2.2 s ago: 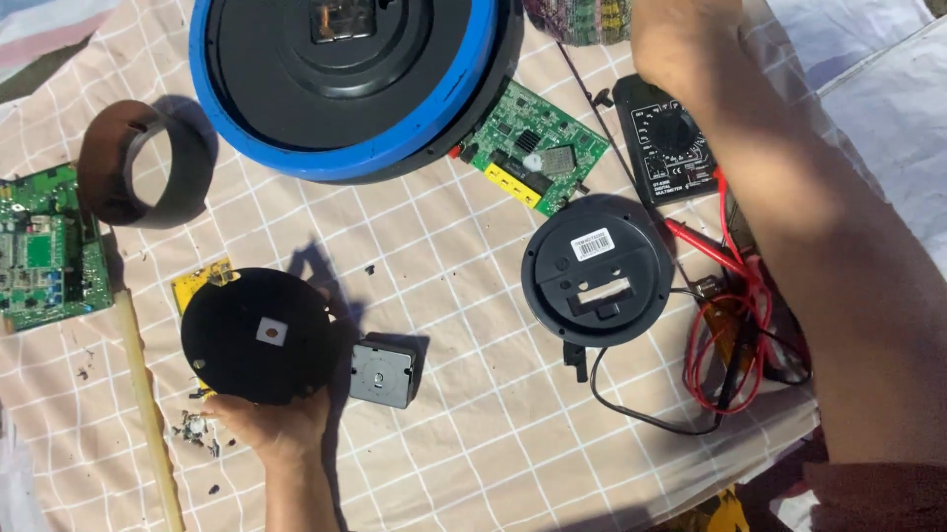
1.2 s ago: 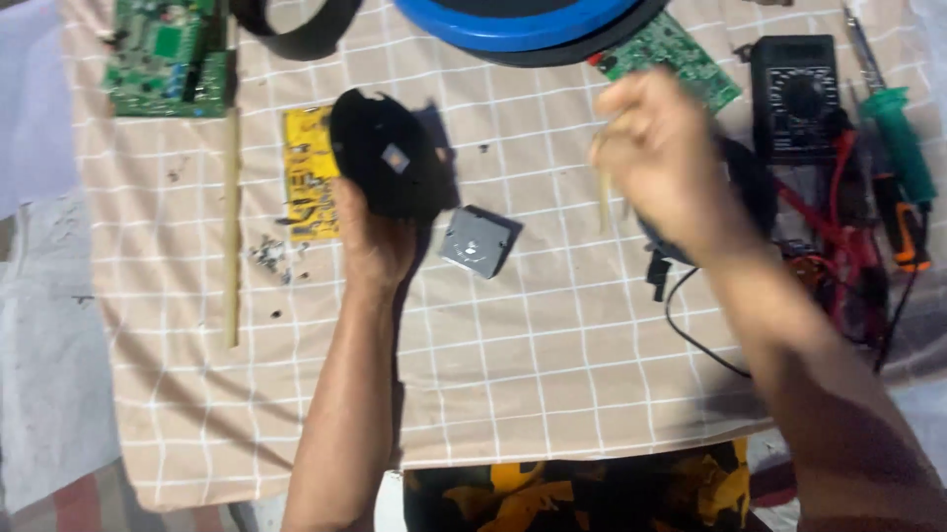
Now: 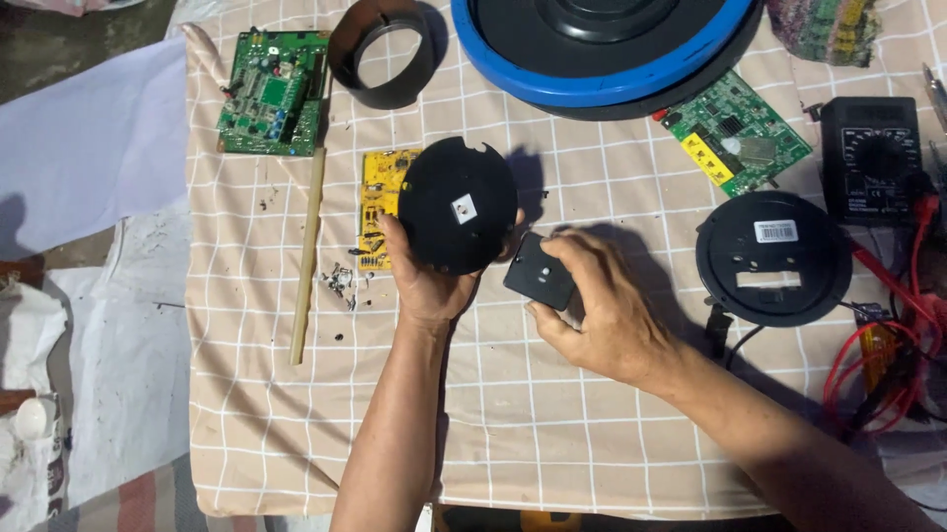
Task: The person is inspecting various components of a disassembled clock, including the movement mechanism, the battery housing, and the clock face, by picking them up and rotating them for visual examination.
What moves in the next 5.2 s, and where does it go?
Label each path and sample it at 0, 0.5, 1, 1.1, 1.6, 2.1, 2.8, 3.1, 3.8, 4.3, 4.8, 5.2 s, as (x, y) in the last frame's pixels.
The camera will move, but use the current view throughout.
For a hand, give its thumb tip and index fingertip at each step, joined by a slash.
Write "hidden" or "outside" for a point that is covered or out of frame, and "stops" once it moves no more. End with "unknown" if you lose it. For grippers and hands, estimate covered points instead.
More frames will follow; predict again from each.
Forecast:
round black clock dial plate with white face: (457, 205) (516, 238) (537, 240) (538, 241) (539, 247) (553, 250) (537, 243) (533, 245) (543, 245) (541, 247) (548, 254) (547, 253)
square black clock movement with red battery: (542, 272) (563, 255) (566, 253) (563, 251) (566, 249) (574, 262) (555, 259) (566, 246) stops
left hand: (369, 206)/(472, 177) (467, 242)/(531, 210) (536, 308)/(531, 197) (546, 315)/(534, 198) (542, 328)/(524, 181) (565, 345)/(540, 186) (531, 314)/(527, 185) (523, 329)/(519, 181) (564, 340)/(531, 185) (547, 343)/(524, 189) (559, 358)/(525, 194) (522, 319)/(545, 190)
right hand: (533, 303)/(538, 241) (546, 286)/(585, 221) (558, 282)/(581, 219) (558, 283)/(578, 221) (567, 288)/(573, 221) (586, 262)/(593, 213) (561, 295)/(580, 210) (569, 294)/(573, 216) (568, 299)/(581, 216) (566, 292)/(576, 220) (571, 286)/(570, 229) (560, 296)/(588, 204)

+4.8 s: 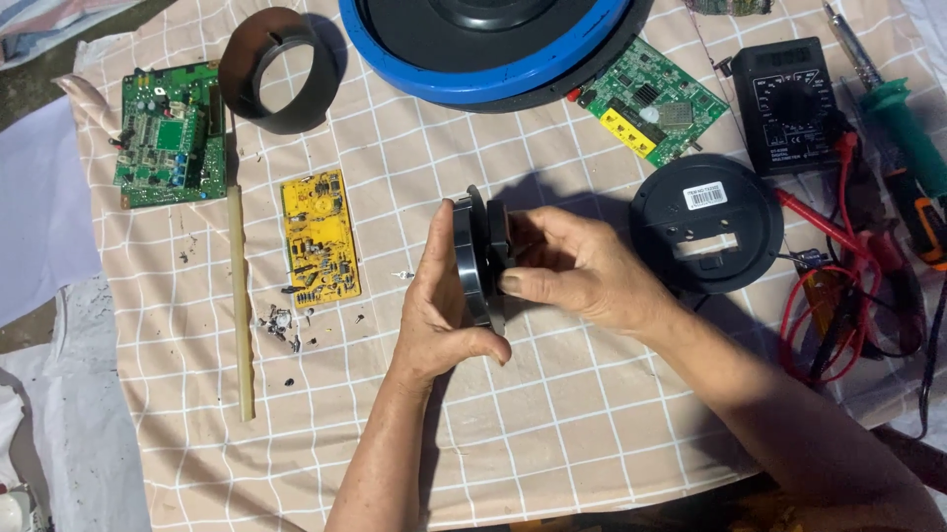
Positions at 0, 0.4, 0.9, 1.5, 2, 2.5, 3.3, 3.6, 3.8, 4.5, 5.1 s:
round black clock dial plate with white face: (473, 259) (468, 260) (467, 259) (471, 267) (467, 271) (465, 272) (450, 272) (461, 272) (453, 273) (469, 268) (468, 272)
square black clock movement with red battery: (499, 242) (496, 245) (487, 268) (508, 240) (499, 262) (497, 244) (493, 252) (497, 259) (495, 260) (508, 251) (501, 266)
left hand: (503, 364)/(441, 200) (446, 337)/(460, 192) (422, 283)/(481, 198) (421, 284)/(471, 192) (418, 275)/(480, 197) (412, 256)/(476, 210) (414, 276)/(460, 200) (431, 279)/(464, 205) (441, 303)/(455, 200) (524, 366)/(434, 206) (526, 378)/(440, 225)
right hand: (504, 287)/(497, 227) (498, 298)/(508, 199) (509, 290)/(481, 225) (523, 303)/(511, 207) (516, 307)/(500, 221) (510, 293)/(500, 208) (514, 296)/(493, 220) (517, 292)/(494, 224) (517, 291)/(495, 220) (518, 295)/(517, 219) (517, 314)/(503, 224)

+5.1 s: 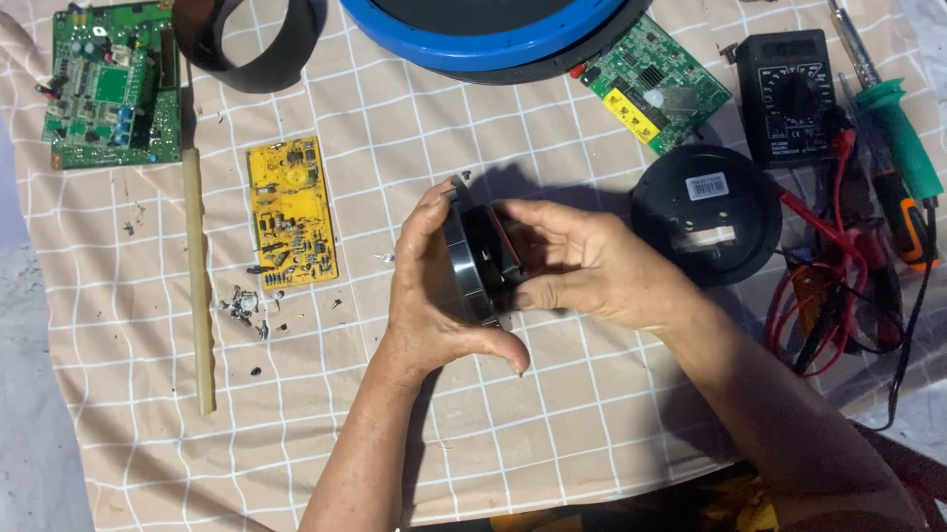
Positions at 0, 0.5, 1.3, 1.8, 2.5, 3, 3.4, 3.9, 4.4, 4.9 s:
round black clock dial plate with white face: (469, 254) (466, 260) (458, 260) (458, 259) (498, 211) (489, 217) (493, 226) (494, 232) (481, 232) (486, 233)
square black clock movement with red battery: (499, 248) (493, 252) (486, 245) (483, 249) (518, 231) (493, 234) (495, 238) (495, 244) (494, 246) (504, 244)
left hand: (525, 367)/(441, 202) (509, 379)/(416, 199) (486, 389)/(398, 190) (501, 382)/(400, 195) (497, 281)/(435, 198) (481, 263)/(443, 207) (484, 259)/(452, 225) (480, 265)/(459, 221) (449, 252)/(456, 204) (421, 259)/(467, 203)
right hand: (515, 300)/(502, 205) (501, 311)/(493, 215) (492, 292)/(484, 214) (489, 308)/(489, 215) (525, 270)/(526, 184) (529, 263)/(549, 152) (521, 257)/(530, 181) (523, 266)/(529, 187) (511, 258)/(552, 179) (486, 289)/(536, 202)

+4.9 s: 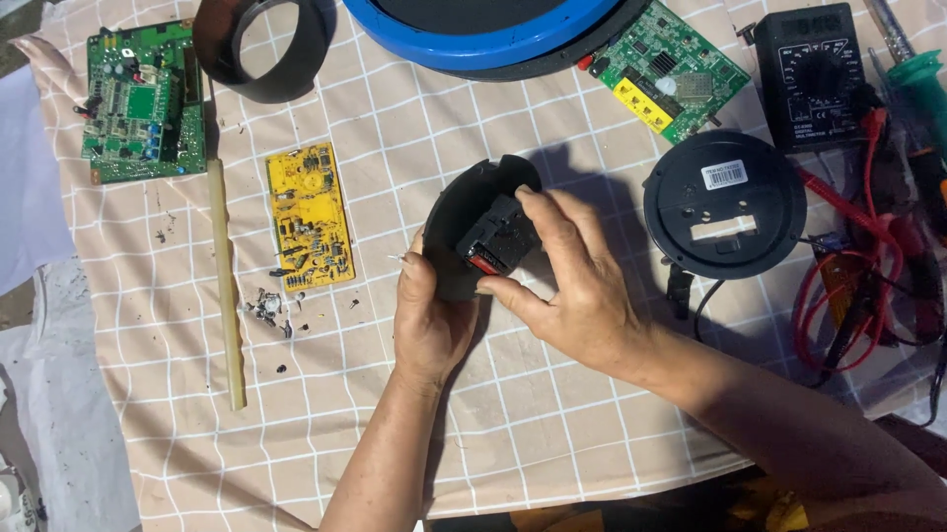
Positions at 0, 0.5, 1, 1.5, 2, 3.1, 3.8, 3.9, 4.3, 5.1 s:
round black clock dial plate with white face: (478, 226) (482, 215) (480, 212) (478, 212) (480, 211) (488, 229) (494, 261) (489, 262) (474, 254) (454, 255)
square black clock movement with red battery: (497, 236) (512, 223) (510, 223) (506, 226) (509, 216) (493, 245) (500, 262) (500, 258) (495, 258) (506, 233)
left hand: (413, 253)/(461, 197) (463, 284)/(473, 205) (466, 276)/(466, 205) (465, 275)/(461, 196) (464, 269)/(458, 194) (486, 246)/(460, 221) (380, 222)/(485, 185) (385, 224)/(488, 191) (386, 240)/(468, 185) (450, 353)/(430, 190)
right hand: (483, 282)/(526, 194) (509, 269)/(528, 185) (496, 275)/(517, 194) (487, 266)/(512, 191) (493, 257)/(527, 182) (504, 245)/(518, 191) (519, 259)/(513, 197) (515, 256)/(521, 182) (495, 286)/(501, 208) (514, 282)/(514, 199)

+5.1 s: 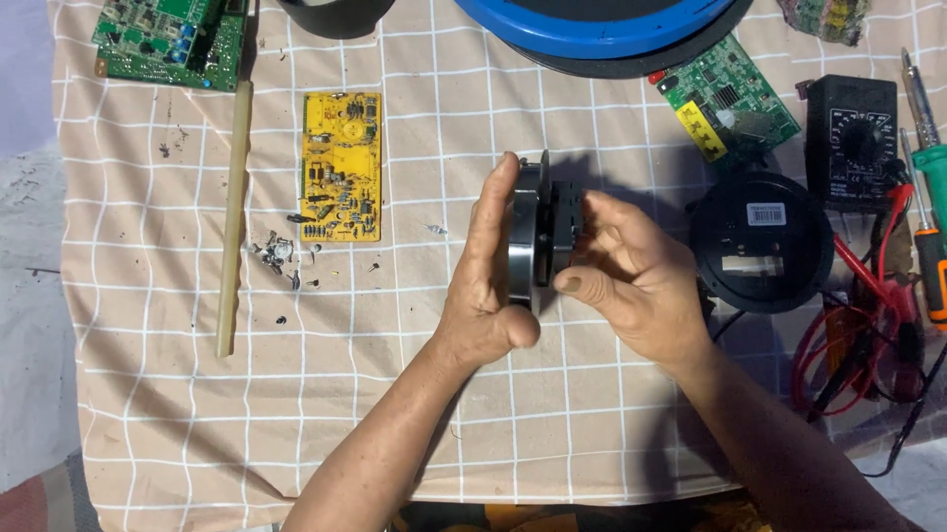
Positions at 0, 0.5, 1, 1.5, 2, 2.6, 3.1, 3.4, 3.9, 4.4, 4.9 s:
round black clock dial plate with white face: (528, 239) (533, 244) (534, 248) (524, 239) (534, 256) (520, 244) (523, 258) (533, 269) (525, 265) (546, 277) (532, 271)
square black clock movement with red battery: (564, 229) (560, 235) (552, 246) (544, 243) (546, 265) (534, 263) (533, 271) (542, 265) (560, 254) (549, 276) (544, 273)
left hand: (519, 338)/(504, 169) (522, 346)/(497, 178) (477, 284)/(535, 172) (473, 277)/(518, 170) (560, 368)/(497, 197) (526, 334)/(482, 183) (534, 367)/(481, 204) (543, 393)/(499, 219) (544, 394)/(477, 215) (569, 408)/(522, 236) (552, 391)/(500, 227)
right hand: (562, 279)/(578, 197) (559, 290)/(581, 209) (548, 287)/(586, 202) (545, 297)/(571, 209) (566, 284)/(541, 250) (540, 310)/(556, 208) (541, 322)/(550, 214) (550, 323)/(539, 226) (574, 299)/(548, 232) (581, 303)/(533, 259) (567, 301)/(539, 273)

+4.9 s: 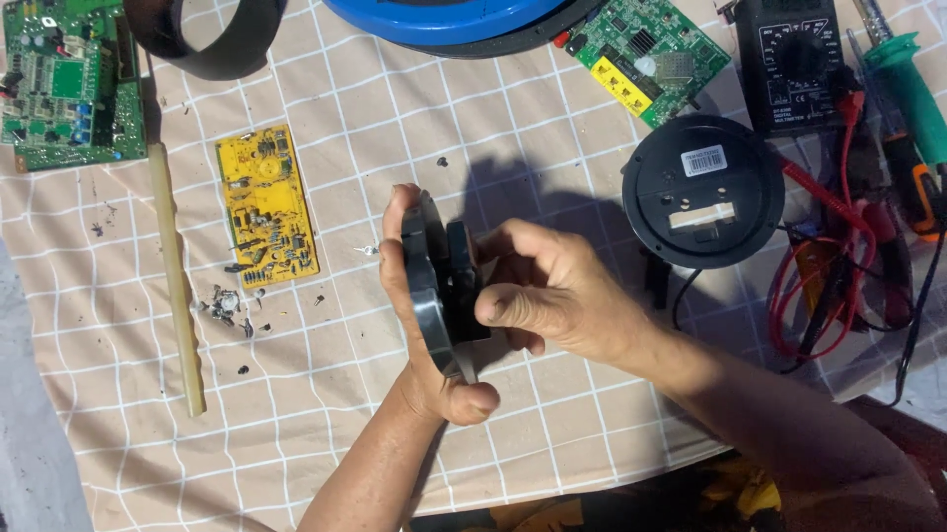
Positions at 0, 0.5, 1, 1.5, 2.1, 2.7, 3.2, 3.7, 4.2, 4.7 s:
round black clock dial plate with white face: (434, 284) (444, 262) (480, 229) (475, 241) (496, 231) (440, 354) (452, 317) (428, 340) (456, 321) (459, 343)
square black clock movement with red battery: (465, 276) (475, 265) (504, 234) (485, 245) (504, 228) (453, 360) (453, 324) hidden hidden hidden
left hand: (481, 402)/(387, 246) (443, 359)/(389, 210) (466, 256)/(454, 197) (464, 258)/(435, 220) (511, 238)/(474, 228) (444, 376)/(412, 359) (440, 349)/(397, 319) (356, 335)/(454, 297) (421, 318)/(506, 299) (401, 323)/(495, 302)
right hand: (483, 305)/(470, 274) (475, 284)/(487, 258) (480, 276)/(525, 181) (498, 248)/(508, 170) (512, 190)/(519, 166) (452, 364)/(458, 278) (450, 338)/(476, 248) (418, 406)/(418, 392) (504, 331)/(517, 303) (498, 324)/(505, 271)

